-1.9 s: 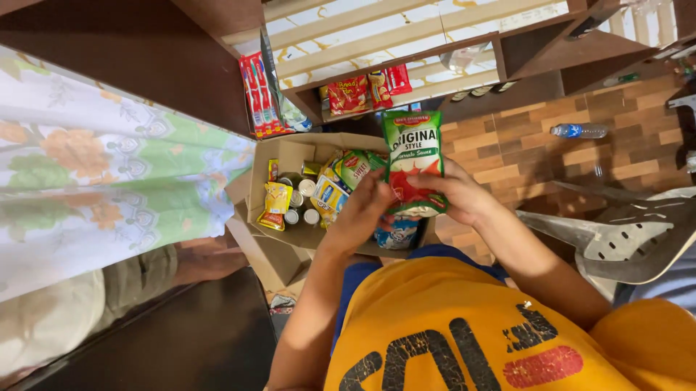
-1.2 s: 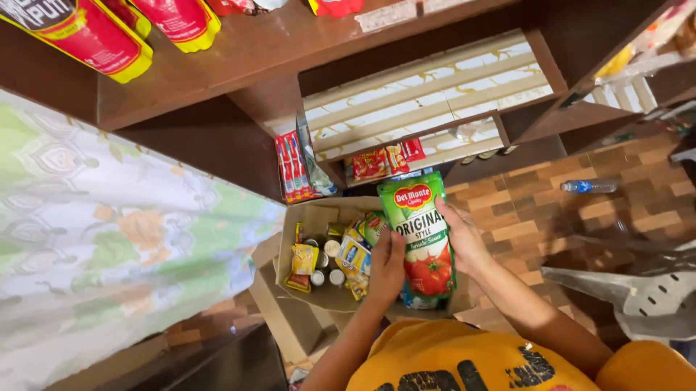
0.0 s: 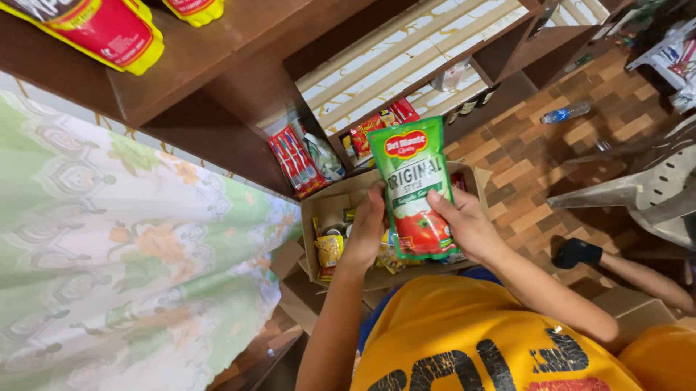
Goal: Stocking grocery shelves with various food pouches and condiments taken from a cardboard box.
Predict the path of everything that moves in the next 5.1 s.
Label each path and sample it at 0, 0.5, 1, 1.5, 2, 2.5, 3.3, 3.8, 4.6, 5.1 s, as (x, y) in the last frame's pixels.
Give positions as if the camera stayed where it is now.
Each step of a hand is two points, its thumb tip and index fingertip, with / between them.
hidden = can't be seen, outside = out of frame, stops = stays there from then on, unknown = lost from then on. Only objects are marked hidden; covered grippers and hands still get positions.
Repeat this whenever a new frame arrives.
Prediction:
Del Monte Original Style tomato sauce pouch: (415, 189) (459, 208) (492, 226) (510, 198) (471, 211) (429, 211) (521, 101) outside outside outside
left hand: (378, 193)/(399, 181) (435, 207)/(430, 189) (477, 233)/(458, 219) (458, 220)/(454, 205) (433, 190)/(449, 207) (401, 179)/(415, 172) (520, 140)/(505, 123) outside outside outside
right hand: (435, 195)/(417, 193) (468, 190)/(449, 196) (494, 195)/(484, 210) (522, 168)/(501, 184) (488, 189)/(465, 199) (461, 182)/(433, 184) (518, 125)/(509, 109) outside outside outside

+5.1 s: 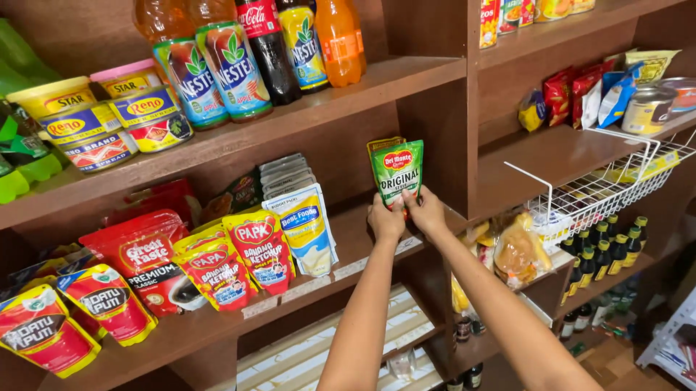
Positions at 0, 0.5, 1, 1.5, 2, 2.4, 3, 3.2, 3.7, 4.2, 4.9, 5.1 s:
Del Monte Original Style tomato sauce pouch: (398, 176) (397, 167) (397, 162) (395, 164) (390, 161) (393, 160) (397, 161) (399, 159) (392, 162) hidden hidden hidden
left hand: (402, 198)/(389, 195) (398, 190)/(386, 185) (397, 182)/(385, 179) (396, 184)/(387, 185) (393, 182)/(383, 184) (395, 184)/(385, 184) (389, 187)/(387, 185) (388, 185)/(390, 189) (409, 272)/(402, 263) outside outside outside
right hand: (404, 190)/(405, 191) (400, 182)/(403, 181) (400, 176)/(409, 179) (400, 179)/(419, 173) (398, 186)/(399, 173) (399, 193)/(402, 189) (402, 191)/(404, 188) (399, 194)/(405, 185) (436, 277)/(431, 283) outside outside outside

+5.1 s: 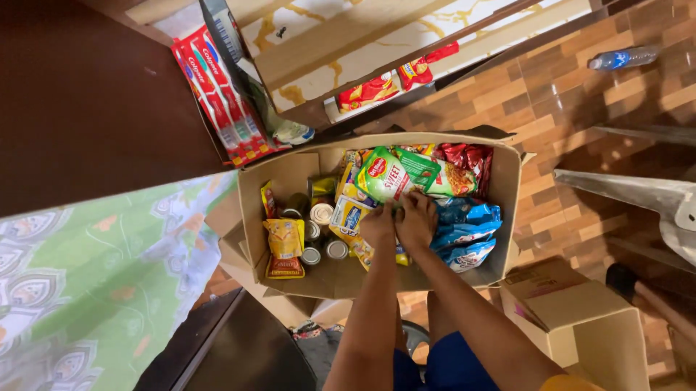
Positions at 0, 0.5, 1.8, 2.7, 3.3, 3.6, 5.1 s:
Del Monte Sweet Style spaghetti sauce pouch: (389, 180) (389, 197) outside hidden outside outside outside
left hand: (389, 200)/(383, 208) (416, 224)/(412, 227) outside unknown
right hand: (399, 211)/(402, 195) (419, 204)/(412, 199) outside unknown

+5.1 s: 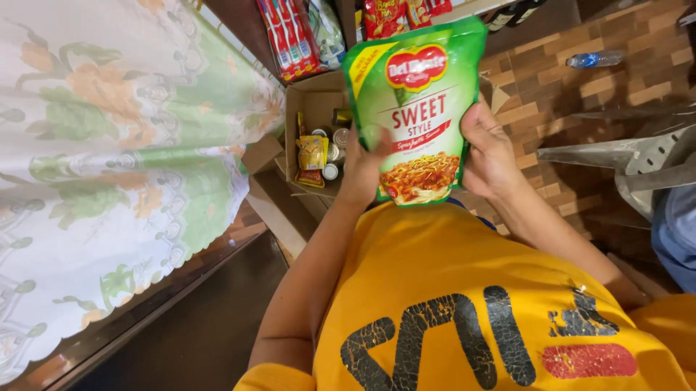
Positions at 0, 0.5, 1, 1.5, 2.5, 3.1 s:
Del Monte Sweet Style spaghetti sauce pouch: (418, 117) (412, 135) (421, 142) (415, 139) (394, 127) (420, 107)
left hand: (390, 135)/(385, 129) (410, 162)/(409, 129) (417, 170)/(420, 138) (412, 165)/(413, 136) (332, 114)/(368, 115) (425, 178)/(424, 146)
right hand: (473, 105)/(452, 77) (488, 52)/(492, 88) (490, 46)/(472, 70) (495, 77)/(441, 72) (421, 131)/(410, 116) (438, 132)/(433, 105)

